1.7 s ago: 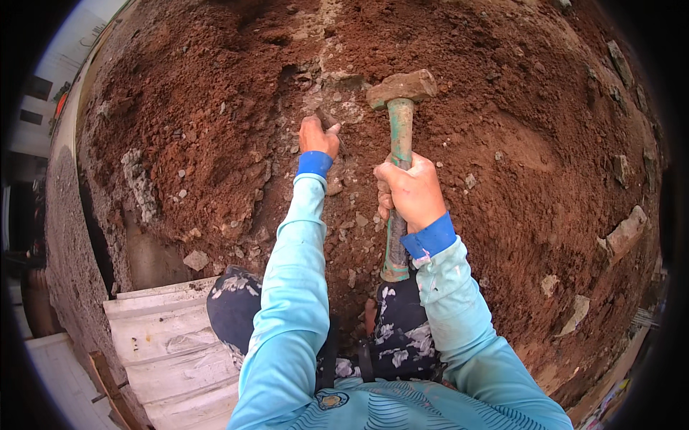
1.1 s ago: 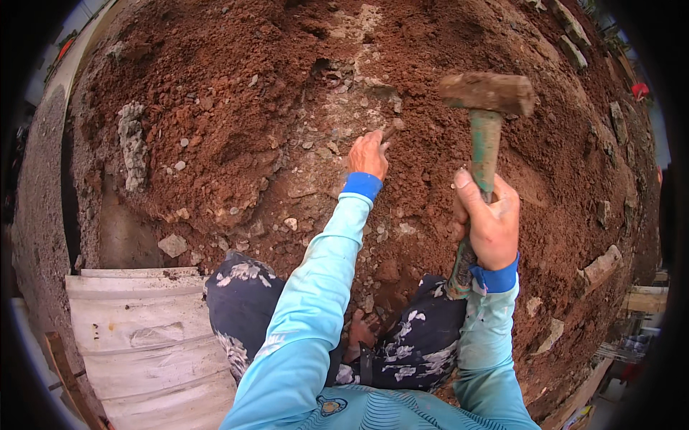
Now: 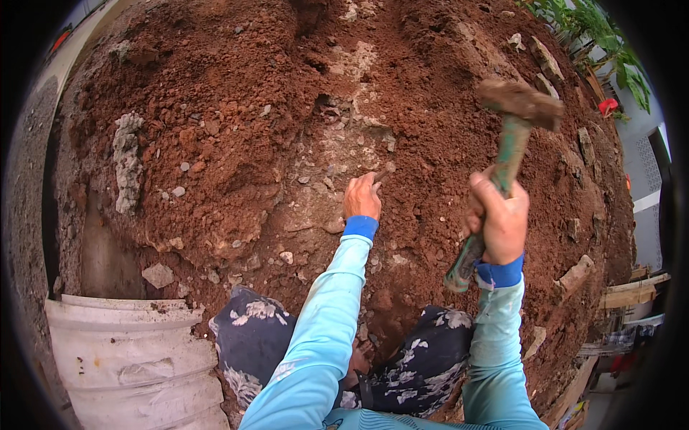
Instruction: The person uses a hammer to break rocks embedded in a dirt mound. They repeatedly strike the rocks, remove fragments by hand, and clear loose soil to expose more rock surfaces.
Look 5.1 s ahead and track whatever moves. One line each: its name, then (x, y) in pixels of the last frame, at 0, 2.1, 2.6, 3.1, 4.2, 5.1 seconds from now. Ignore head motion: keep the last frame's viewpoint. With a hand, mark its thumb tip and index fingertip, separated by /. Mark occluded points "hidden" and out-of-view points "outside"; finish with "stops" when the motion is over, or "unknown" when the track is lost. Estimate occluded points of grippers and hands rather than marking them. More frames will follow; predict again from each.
green-handled sledge hammer: (510, 150) (416, 165) (456, 180) (478, 233) (465, 235) (415, 135)
metal chisel: (380, 176) (389, 187) (391, 187) (401, 181) (349, 180) hidden
left hand: (375, 183)/(371, 174) (391, 198)/(383, 180) (402, 195)/(384, 175) (399, 159)/(407, 148) (350, 139)/(350, 140) (360, 157)/(351, 150)
right hand: (479, 177)/(481, 187) (431, 207)/(428, 193) (457, 217)/(459, 213) (472, 256)/(483, 259) (461, 256)/(475, 253) (404, 159)/(405, 162)

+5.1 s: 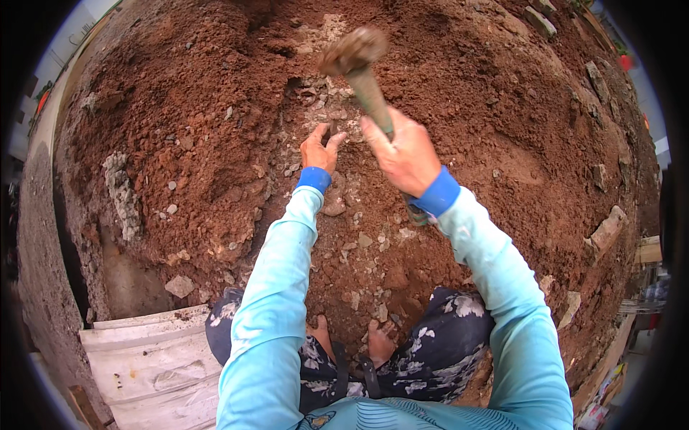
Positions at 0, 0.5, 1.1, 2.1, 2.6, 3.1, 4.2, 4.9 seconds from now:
green-handled sledge hammer: (371, 99) (413, 149) (478, 151) (471, 168) stops
metal chisel: hidden hidden hidden hidden (334, 125) (347, 192) (346, 200) (347, 201)
left hand: (339, 134)/(329, 128) (326, 102)/(310, 104) (335, 132)/(331, 145) (336, 148)/(333, 147) (366, 156)/(359, 154) (388, 195)/(389, 185) (374, 212)/(382, 214) (371, 199)/(388, 195)
right hand: (366, 128)/(373, 130) (412, 171)/(421, 196) (477, 159)/(479, 169) (309, 115)/(312, 120) (342, 102)/(343, 117) (382, 187)/(383, 182) (377, 203)/(382, 195) (385, 202)/(390, 195)

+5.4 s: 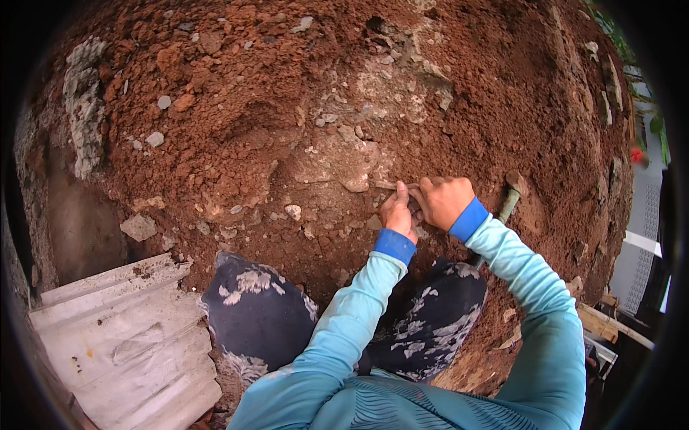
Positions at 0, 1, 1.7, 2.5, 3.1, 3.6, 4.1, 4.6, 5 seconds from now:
metal chisel: (396, 187) (404, 189) (399, 183) (398, 247) (398, 247) (398, 247) (419, 205) (409, 194) (412, 174)
left hand: (397, 185)/(415, 186) (409, 178)/(419, 191) (404, 172)/(413, 187) (377, 157)/(366, 142) (331, 184)/(357, 129) (334, 186)/(361, 135) (359, 155)/(354, 131) (402, 178)/(410, 191) (423, 168)/(429, 177)
right hand: (416, 198)/(428, 193) (424, 194)/(435, 192) (414, 183)/(433, 186) (377, 195)/(393, 149) (349, 184)/(363, 135) (401, 231)/(396, 218) (436, 217)/(432, 208) (422, 202)/(423, 192) (438, 179)/(441, 172)

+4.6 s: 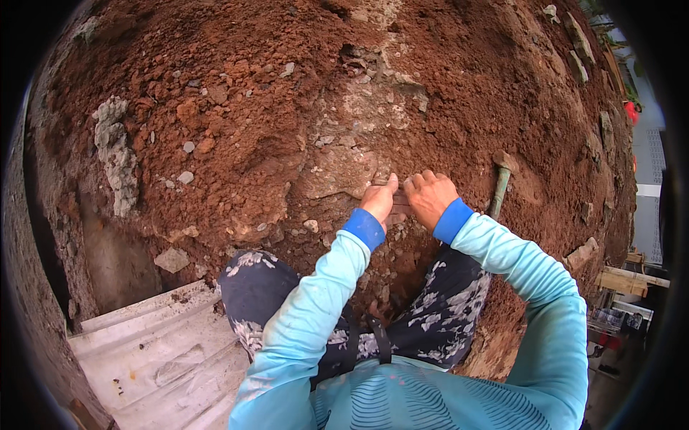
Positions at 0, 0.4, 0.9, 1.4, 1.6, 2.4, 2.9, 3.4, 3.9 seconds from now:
metal chisel: (399, 191) (401, 174) (410, 171) (403, 184) (412, 181) (400, 186) (392, 189) (406, 200) (407, 195)
left hand: (395, 179)/(405, 190) (414, 166)/(422, 173) (383, 167)/(366, 149) (364, 162)/(356, 143) (364, 159)/(358, 138) (368, 160)/(361, 140) (368, 159)/(361, 140) (367, 159)/(361, 140) (364, 155)/(358, 142)
right hand: (416, 197)/(415, 187) (429, 174)/(430, 166) (423, 172)/(426, 165) (405, 189)/(409, 187) (417, 184)/(418, 180) (389, 197)/(388, 194) (396, 200)/(395, 199) (414, 210)/(419, 204) (409, 205)/(419, 201)

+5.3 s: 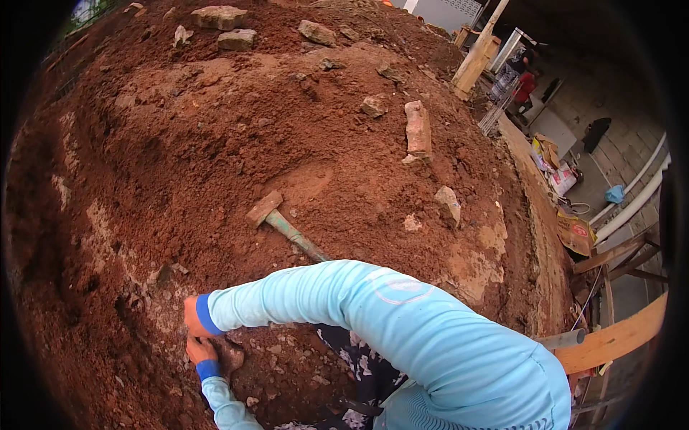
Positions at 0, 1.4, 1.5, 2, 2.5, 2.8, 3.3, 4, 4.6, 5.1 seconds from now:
green-handled sledge hammer: (284, 227) (284, 227) (284, 227) (284, 227) (284, 227) (284, 227) (300, 226) (194, 279) (221, 305) (198, 315)
metal chisel: hidden (283, 320) (277, 320) (277, 349) (272, 355) (278, 358) (302, 366) stops
left hand: (208, 331)/(199, 326) (215, 334)/(193, 329) (222, 329)/(200, 324) (226, 326)/(206, 325) (225, 323)/(206, 322) (220, 323)/(206, 324) (171, 318)/(169, 315) (124, 392)/(117, 377) (121, 403)/(114, 390) (117, 412)/(112, 402)
right hand: (214, 328)/(212, 322) (298, 333)/(310, 331) (299, 325)/(313, 326) (292, 351)/(303, 349) (279, 360)/(290, 368) (287, 363)/(296, 365) (313, 247)/(312, 218) (220, 287)/(207, 271) (248, 301)/(228, 292) (224, 326)/(210, 310)

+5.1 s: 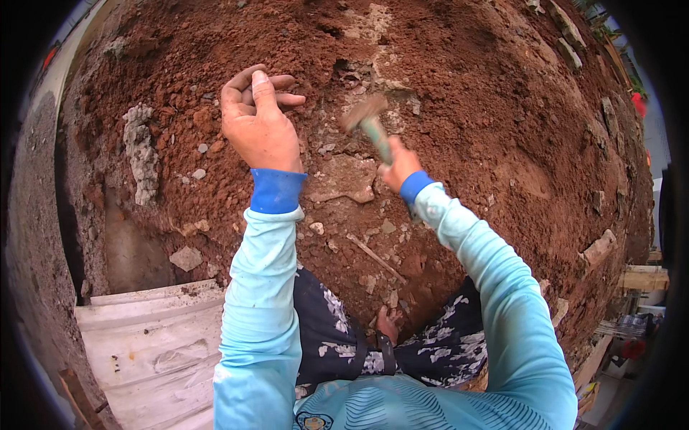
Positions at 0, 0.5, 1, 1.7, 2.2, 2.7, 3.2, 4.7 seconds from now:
green-handled sledge hammer: (377, 137) (365, 138) (397, 150) (465, 184) (489, 181) (546, 185) (460, 191) (524, 192)
metal chisel: (376, 259) (376, 259) (376, 259) (370, 261) (411, 218) (409, 184) (407, 167) (406, 165)
left hand: (257, 77)/(260, 71) (251, 76)/(250, 68) (305, 103)/(307, 105) (368, 249)/(355, 255) (396, 187)/(409, 194) (387, 173)/(399, 169) (390, 163)/(395, 161) (390, 160)/(393, 160)
right hand: (384, 165)/(389, 145) (361, 179)/(369, 161) (392, 177)/(398, 160) (456, 201)/(453, 199) (482, 197)/(477, 196) (527, 206)/(540, 198) (453, 211)/(458, 205) (491, 190)/(495, 185)

